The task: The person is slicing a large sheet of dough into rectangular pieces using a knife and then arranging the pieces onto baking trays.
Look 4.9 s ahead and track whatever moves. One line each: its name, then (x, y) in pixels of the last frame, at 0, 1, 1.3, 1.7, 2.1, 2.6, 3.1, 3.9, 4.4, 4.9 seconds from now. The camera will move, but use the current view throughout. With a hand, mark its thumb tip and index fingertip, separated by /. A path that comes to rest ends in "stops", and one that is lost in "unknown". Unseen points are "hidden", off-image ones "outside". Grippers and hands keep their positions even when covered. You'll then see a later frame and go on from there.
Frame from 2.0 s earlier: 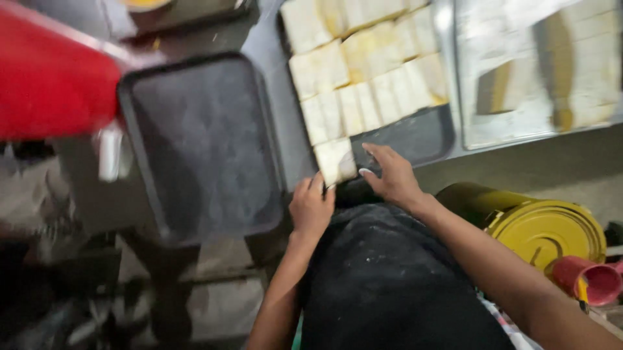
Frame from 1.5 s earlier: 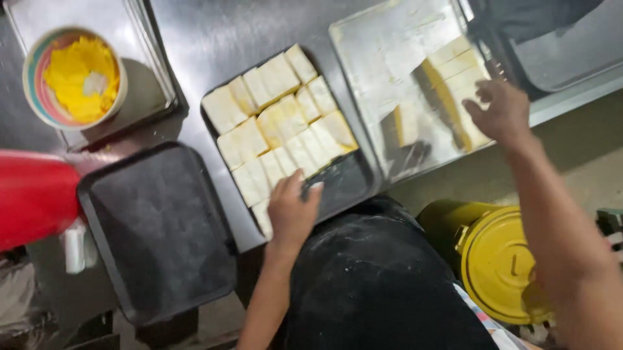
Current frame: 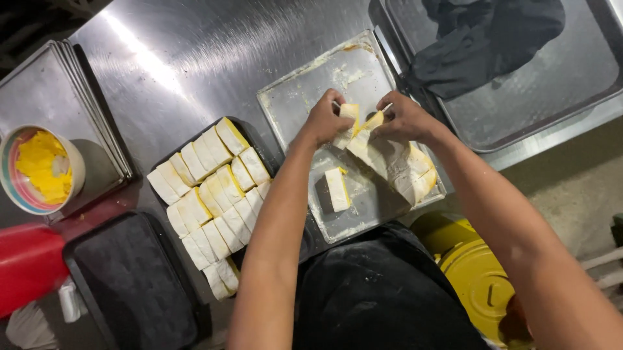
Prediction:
long knife with wooden handle: (394, 66) (394, 66) (394, 66) (394, 66) (394, 66) (394, 66) (394, 66) (445, 101) (321, 153) (252, 185)
rectangular dough piece: (346, 123) (314, 119) stops
rectangular dough piece: hidden (356, 141) (343, 136) (359, 122) stops
grey tray with black cloth: (506, 68) (506, 68) (506, 68) (506, 68) (506, 68) (506, 68) (509, 44) (536, 48) stops
left hand: (352, 122)/(343, 106) (367, 129)/(370, 121) (346, 122)/(344, 110) (346, 132)/(339, 105) (358, 125)/(345, 101) (341, 151)/(329, 114) (300, 195)/(289, 181) (341, 192)/(335, 179) (331, 215)/(323, 182) (246, 261)/(246, 229)
right hand: (374, 135)/(378, 110) (383, 139)/(383, 102) (378, 138)/(382, 107) (384, 137)/(385, 112) (403, 151)/(418, 134) (360, 108)/(361, 92) (453, 117)/(480, 104) (458, 146)/(469, 145) (338, 193)/(348, 186) (333, 201)/(353, 190)

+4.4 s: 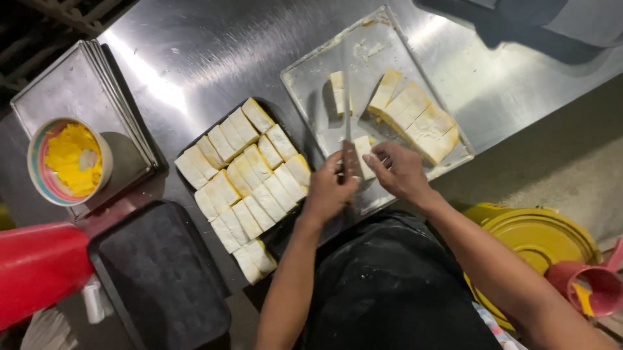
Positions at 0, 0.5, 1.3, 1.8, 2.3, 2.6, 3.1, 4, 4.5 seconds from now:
long knife with wooden handle: (347, 122) (255, 168) (156, 261) (145, 256) (135, 266) (140, 263) (218, 219) (356, 139) (334, 161)
rectangular dough piece: (365, 157) (356, 163) (270, 248) stops
rectangular dough piece: (339, 93) (339, 93) (339, 93) (339, 93) (324, 148) (295, 239) (281, 238) stops
rectangular dough piece: (385, 91) (385, 91) (385, 91) (385, 91) (385, 91) (385, 91) (385, 91) (385, 91) (372, 112)
left hand: (360, 181)/(349, 150) (280, 230)/(276, 200) (210, 293)/(203, 273) (214, 293)/(207, 279) (204, 291)/(200, 276) (209, 279)/(213, 271) (300, 242)/(293, 213) (348, 190)/(359, 160) (329, 228)/(332, 198)
right hand: (366, 160)/(373, 154) (356, 175)/(373, 164) (278, 259)/(290, 241) (339, 99)/(360, 85) (331, 154)/(342, 121) (306, 248)/(315, 217) (361, 191)/(369, 174) (411, 127)/(411, 118) (407, 133)/(419, 108)

